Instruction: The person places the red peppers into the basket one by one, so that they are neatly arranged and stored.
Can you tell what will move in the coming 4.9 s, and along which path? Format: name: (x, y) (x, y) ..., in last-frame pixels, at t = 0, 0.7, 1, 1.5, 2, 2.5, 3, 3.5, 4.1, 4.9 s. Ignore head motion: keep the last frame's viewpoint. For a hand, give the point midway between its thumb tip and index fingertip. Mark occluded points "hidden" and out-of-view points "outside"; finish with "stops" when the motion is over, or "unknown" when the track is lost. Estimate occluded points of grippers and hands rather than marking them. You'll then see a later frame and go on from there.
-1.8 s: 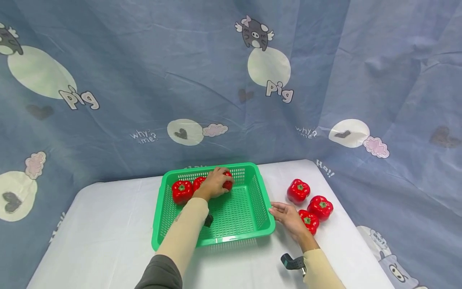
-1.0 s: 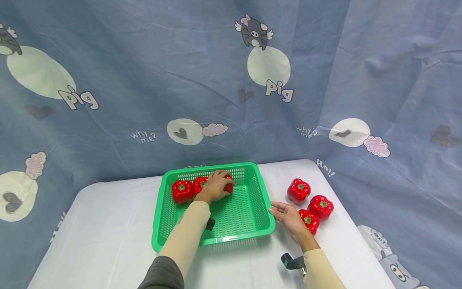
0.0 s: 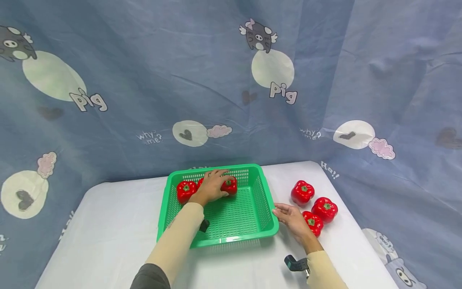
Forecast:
left hand: (225, 186) (208, 184) (196, 179) (174, 183) (163, 194) (158, 202) (159, 205) stops
right hand: (264, 207) (264, 207) (265, 207) (265, 207) (265, 206) (266, 207) (266, 207) (266, 207) (280, 201) (300, 210)

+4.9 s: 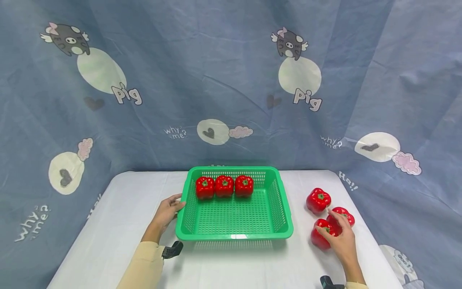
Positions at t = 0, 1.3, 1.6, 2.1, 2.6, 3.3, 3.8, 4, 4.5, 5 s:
red bell pepper: (323, 234) (319, 234) (316, 231) (312, 220) (310, 210) (301, 197) (291, 193) (286, 191) (273, 188) (258, 187)
right hand: (315, 216) (307, 227) (306, 225) (304, 214) (302, 203) (292, 190) (281, 187) (276, 186) (263, 182) (247, 182)

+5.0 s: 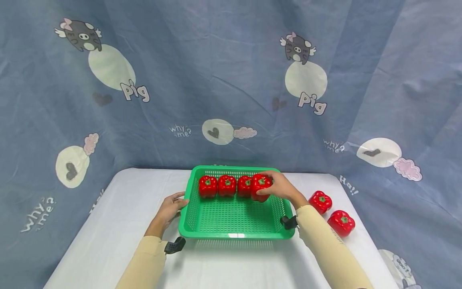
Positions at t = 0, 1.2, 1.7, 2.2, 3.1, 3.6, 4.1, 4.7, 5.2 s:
red bell pepper: (261, 187) (231, 190) (221, 194) (212, 201) (207, 206) (206, 209) stops
right hand: (251, 183) (224, 186) (211, 191) (203, 197) (198, 203) (197, 205) (196, 206) (210, 200) (227, 197)

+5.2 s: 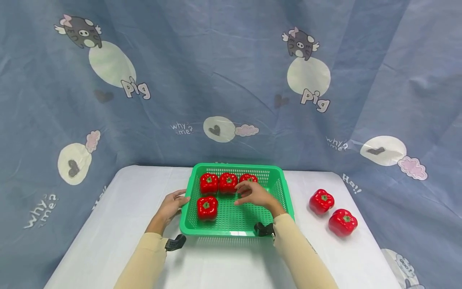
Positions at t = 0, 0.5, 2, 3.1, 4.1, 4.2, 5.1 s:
red bell pepper: (343, 222) (343, 222) (343, 222) (342, 223) (339, 225) (338, 225) (325, 208)
right hand: (228, 195) (247, 193) (317, 197) (334, 215) (332, 217) (331, 217) (315, 203)

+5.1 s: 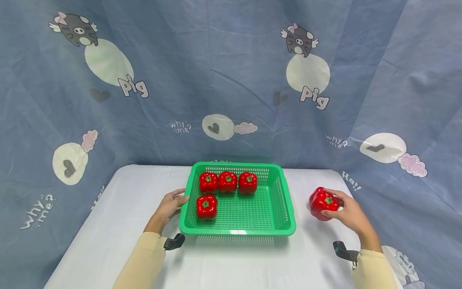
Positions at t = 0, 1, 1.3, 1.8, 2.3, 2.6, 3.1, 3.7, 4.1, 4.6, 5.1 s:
red bell pepper: (325, 206) (291, 187) (280, 185) (264, 186) (248, 188) (241, 191) (233, 196) (230, 201) stops
right hand: (315, 201) (282, 183) (271, 181) (254, 183) (238, 185) (232, 188) (223, 193) (220, 198) (220, 200) (221, 199) (232, 194)

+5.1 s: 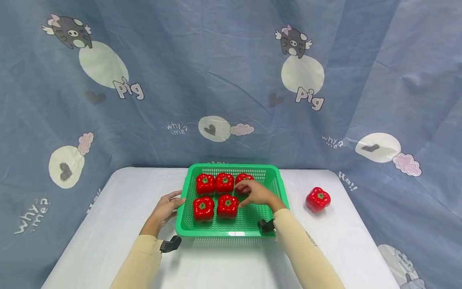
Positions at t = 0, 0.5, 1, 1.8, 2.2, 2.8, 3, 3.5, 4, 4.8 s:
red bell pepper: (318, 200) (318, 200) (318, 200) (318, 200) (318, 200) (317, 199) (317, 200) (316, 198) (312, 194) (297, 188)
right hand: (229, 196) (244, 190) (268, 184) (301, 184) (306, 189) (310, 195) (310, 195) (307, 193) (303, 189) (288, 184)

